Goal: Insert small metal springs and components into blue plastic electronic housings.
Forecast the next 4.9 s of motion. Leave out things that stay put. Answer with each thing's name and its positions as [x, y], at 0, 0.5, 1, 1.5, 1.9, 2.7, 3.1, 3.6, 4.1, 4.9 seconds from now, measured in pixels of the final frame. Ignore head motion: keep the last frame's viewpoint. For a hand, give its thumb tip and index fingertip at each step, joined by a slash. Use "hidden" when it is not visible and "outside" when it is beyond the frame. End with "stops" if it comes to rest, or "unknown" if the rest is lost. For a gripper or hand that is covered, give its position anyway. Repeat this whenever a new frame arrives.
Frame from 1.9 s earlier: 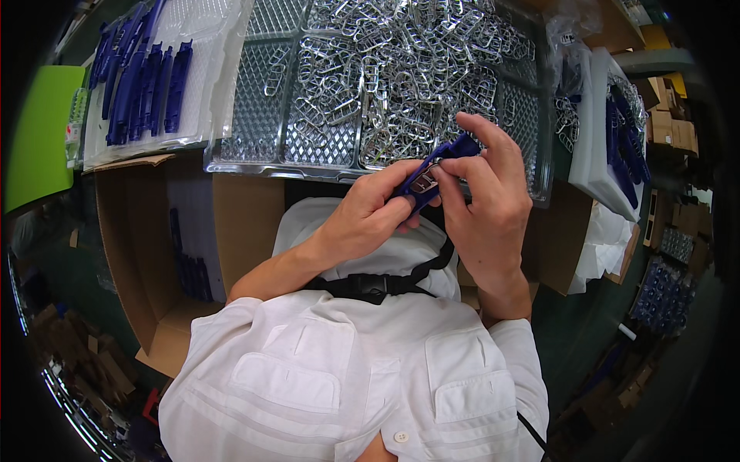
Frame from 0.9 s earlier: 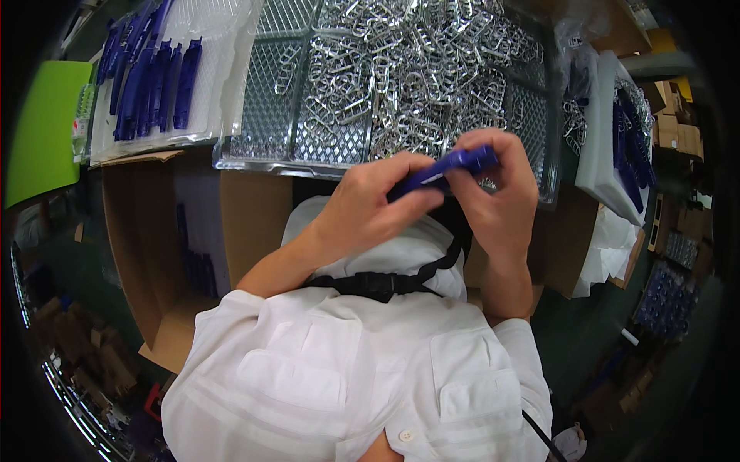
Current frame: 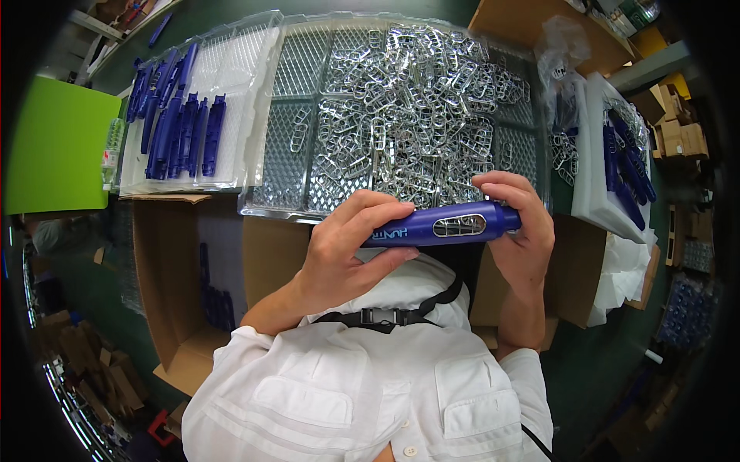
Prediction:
blue plastic housing: [439, 225] outside hidden hidden hidden [195, 18] [195, 18] [195, 18] hidden hidden
blue plastic housing: hidden hidden hidden hidden [265, 315] [218, 283] [407, 226] [455, 238] [451, 228] [452, 228]
oval chrome insert: [459, 225] outside hidden hidden hidden hidden hidden hidden hidden hidden
oval chrome insert: hidden hidden hidden hidden hidden [521, 187] [500, 204] [460, 233] [448, 229] [448, 232]
left hand: [408, 251]/[410, 206] outside [132, 164]/[130, 149] [241, 312]/[237, 308] [264, 317]/[255, 310] [209, 291]/[214, 268] [377, 240]/[419, 218] [428, 260]/[460, 230] [433, 257]/[450, 231] [438, 235]/[435, 244]
right hand: [484, 211]/[489, 182] [501, 212]/[509, 187] [498, 168]/[494, 151] [509, 138]/[504, 126] [529, 147]/[527, 138] [534, 185]/[533, 171] [491, 222]/[494, 209] [481, 228]/[483, 221] [463, 221]/[474, 211] [453, 223]/[478, 208]

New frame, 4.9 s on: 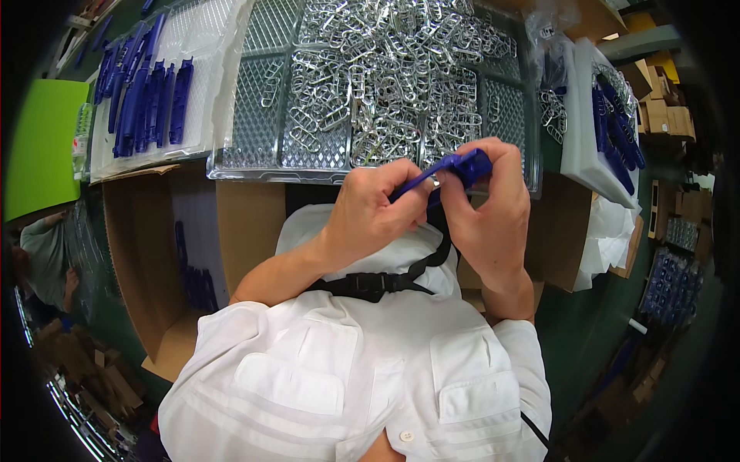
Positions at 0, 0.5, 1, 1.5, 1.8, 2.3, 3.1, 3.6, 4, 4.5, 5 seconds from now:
blue plastic housing: [439, 178] [449, 186] [453, 207] [455, 211] [450, 208] [443, 192] [416, 160] outside stops
oval chrome insert: [435, 182] [452, 194] [472, 208] [479, 205] [470, 202] [461, 193] [434, 143] outside hidden hidden hidden
left hand: [425, 184]/[422, 196] [422, 211]/[438, 170] [425, 223]/[439, 169] [429, 234]/[465, 206] [428, 228]/[456, 206] [420, 209]/[435, 166] [399, 175]/[404, 122] outside [101, 97]/[118, 88] [208, 281]/[201, 277] [215, 286]/[207, 283]
right hand: [442, 170]/[470, 152] [480, 168]/[501, 148] [475, 201]/[502, 179] [479, 197]/[495, 171] [472, 194]/[488, 172] [499, 187]/[500, 138] [494, 152]/[492, 121] [508, 163]/[507, 138] [488, 107]/[488, 94] [492, 74]/[487, 59] [518, 111]/[516, 99]

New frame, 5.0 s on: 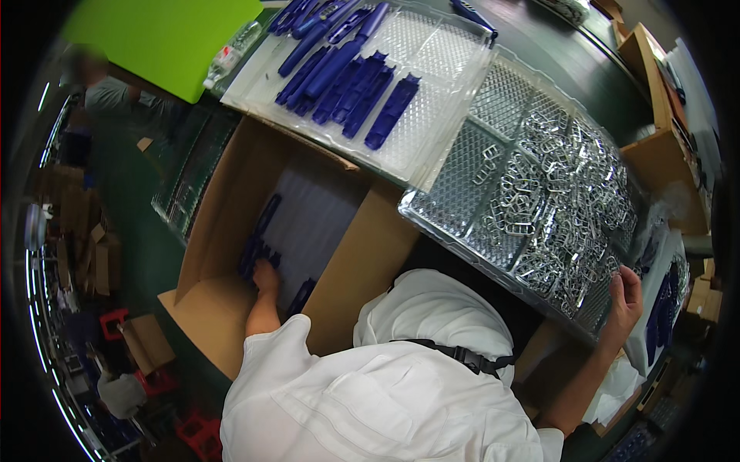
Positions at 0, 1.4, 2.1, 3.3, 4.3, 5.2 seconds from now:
blue plastic housing: hidden [572, 332] [577, 332] [589, 320] [603, 317] [621, 87]
oval chrome insert: [613, 270] [580, 324] [552, 323] hidden [575, 309] hidden
left hand: [274, 266]/[267, 258] [546, 316]/[557, 305] [530, 329]/[548, 318] [548, 323]/[554, 313] [545, 313]/[576, 285] [526, 96]/[528, 74]
right hand: [618, 277]/[621, 267] [591, 329]/[601, 323] [569, 319]/[575, 317] [567, 311]/[586, 300] [586, 313]/[604, 300] unknown

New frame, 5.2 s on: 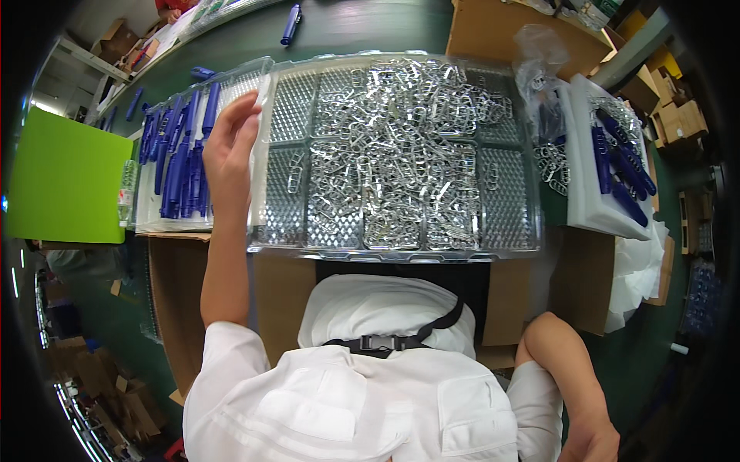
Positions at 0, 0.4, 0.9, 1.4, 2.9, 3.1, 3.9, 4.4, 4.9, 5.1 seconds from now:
blue plastic housing: hidden hidden hidden hidden [209, 298] [361, 261] [445, 273] [444, 264] [445, 260] [448, 252]
oval chrome insert: hidden hidden hidden hidden [455, 206] [479, 229] [436, 281] [439, 269] [438, 267] [440, 257]
left hand: [258, 112]/[257, 91] [356, 334]/[371, 307] outside [181, 264]/[177, 252] [191, 302]/[203, 281] [324, 248]/[370, 249] [415, 301]/[447, 273] [433, 279]/[434, 282] [427, 273]/[427, 275] [429, 263]/[426, 268]

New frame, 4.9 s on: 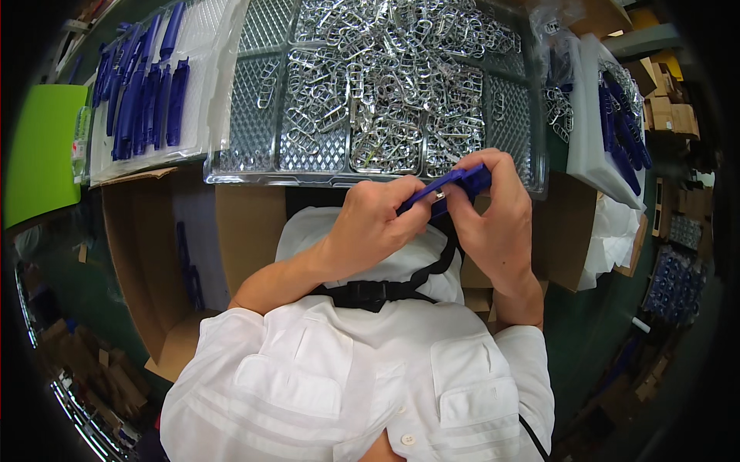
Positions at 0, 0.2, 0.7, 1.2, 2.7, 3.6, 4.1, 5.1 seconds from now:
blue plastic housing: [443, 191] [446, 181] [451, 204] [436, 179] outside outside outside hidden
blue plastic housing: hidden hidden hidden hidden hidden [191, 237] [422, 222] [449, 189]
oval chrome insert: [439, 196] [442, 185] [468, 207] [458, 177] hidden hidden hidden hidden
oval chrome insert: hidden hidden hidden hidden hidden [537, 111] [456, 218] [487, 199]
left hand: [425, 203]/[424, 207] [428, 192]/[423, 198] [424, 233]/[442, 172] [422, 208]/[430, 152] [197, 256]/[191, 252] [188, 249]/[161, 238] [423, 262]/[423, 225] [444, 215]/[457, 197]
right hand: [452, 186]/[468, 168] [457, 179]/[469, 159] [493, 197]/[512, 179] [503, 173]/[515, 148] [534, 122]/[538, 116] [546, 125]/[548, 110] [476, 214]/[478, 210] [503, 207]/[511, 193]

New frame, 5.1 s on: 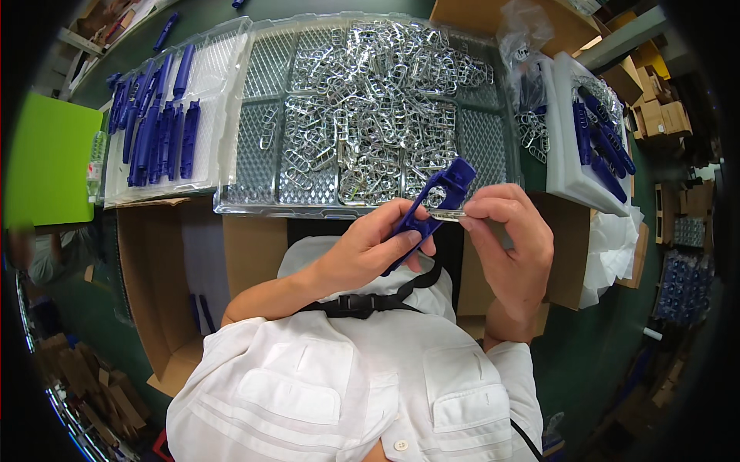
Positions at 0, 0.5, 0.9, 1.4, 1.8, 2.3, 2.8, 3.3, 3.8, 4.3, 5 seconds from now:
blue plastic housing: [428, 214] [437, 215] [433, 217] [434, 215] [429, 206] [419, 213] [395, 172] [348, 25] [262, 2] [262, 2] hidden
oval chrome insert: [447, 215] [431, 216] [421, 214] [430, 208] [426, 203] [421, 196] [396, 162] [349, 11] hidden hidden hidden
oval chrome insert: hidden hidden hidden hidden hidden hidden hidden hidden [442, 154] [448, 154] [463, 144]
left hand: [417, 234]/[429, 219] [416, 233]/[426, 219] [411, 235]/[423, 221] [413, 224]/[409, 228] [418, 212]/[404, 226] [390, 213]/[414, 204] [374, 200]/[365, 148] [344, 37]/[330, 22] [112, 84]/[119, 66] [221, 311]/[213, 310] [248, 327]/[241, 322]
right hand: [465, 221]/[467, 207] [457, 207]/[459, 199] [444, 201]/[445, 195] [430, 208]/[453, 187] [424, 199]/[444, 183] [454, 183]/[448, 164] [452, 184]/[453, 168] [442, 185]/[446, 171] [446, 178]/[443, 156] [455, 159]/[454, 147] [461, 150]/[459, 145]

